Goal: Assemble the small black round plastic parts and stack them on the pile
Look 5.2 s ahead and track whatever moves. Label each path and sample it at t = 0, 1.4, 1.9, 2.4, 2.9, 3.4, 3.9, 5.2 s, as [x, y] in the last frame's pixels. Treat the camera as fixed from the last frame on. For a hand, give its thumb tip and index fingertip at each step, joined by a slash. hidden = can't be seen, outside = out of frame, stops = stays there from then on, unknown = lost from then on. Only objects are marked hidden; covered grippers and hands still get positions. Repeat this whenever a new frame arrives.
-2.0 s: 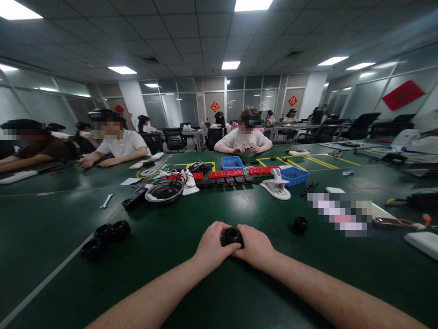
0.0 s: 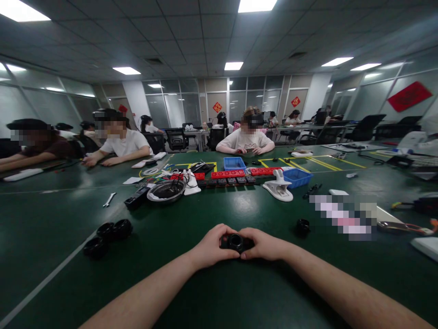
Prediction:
right hand: [243, 259]/[235, 247] [233, 259]/[237, 241] [242, 257]/[236, 246] [243, 257]/[239, 245] [234, 252]/[238, 240] [241, 257]/[234, 244] stops

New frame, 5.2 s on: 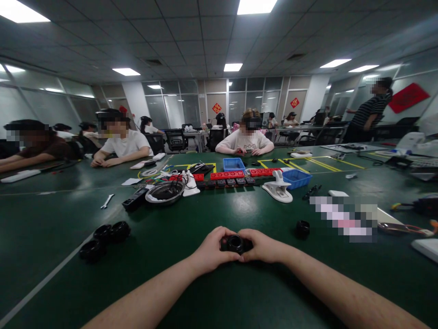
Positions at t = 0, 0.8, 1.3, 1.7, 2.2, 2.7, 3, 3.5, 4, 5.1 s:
right hand: [241, 262]/[238, 249] [240, 261]/[236, 248] [243, 259]/[237, 248] [241, 262]/[238, 247] [233, 261]/[234, 241] [243, 258]/[237, 248] [242, 256]/[238, 248] [233, 258]/[239, 244] [241, 260]/[234, 244] [232, 261]/[239, 244]

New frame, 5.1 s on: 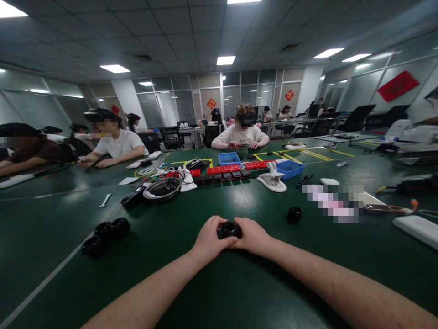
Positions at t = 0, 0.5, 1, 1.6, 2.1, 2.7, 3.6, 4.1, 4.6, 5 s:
right hand: [228, 246]/[235, 231] [237, 246]/[231, 233] [236, 245]/[232, 233] [231, 247]/[226, 231] [237, 245]/[229, 234] [230, 244]/[235, 230] [237, 244]/[231, 236] [230, 242]/[235, 230] [236, 243]/[230, 234] [237, 242]/[230, 234]

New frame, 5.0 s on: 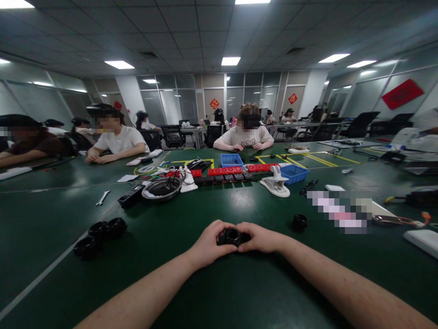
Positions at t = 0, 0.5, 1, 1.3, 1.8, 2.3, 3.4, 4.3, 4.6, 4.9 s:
right hand: [239, 251]/[232, 241] [231, 252]/[235, 236] [238, 251]/[230, 237] [239, 248]/[231, 237] [234, 248]/[233, 236] [227, 253]/[231, 234] [235, 253]/[229, 234] [238, 254]/[230, 238] [237, 255]/[234, 241] [231, 247]/[234, 237]

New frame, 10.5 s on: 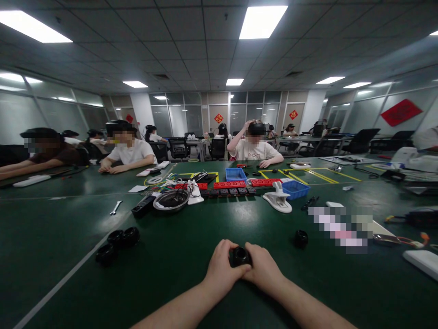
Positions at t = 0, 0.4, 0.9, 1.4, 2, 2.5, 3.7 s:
right hand: [241, 271]/[246, 259] [249, 278]/[241, 260] [250, 276]/[242, 262] [247, 275]/[249, 262] [253, 279]/[242, 262] stops

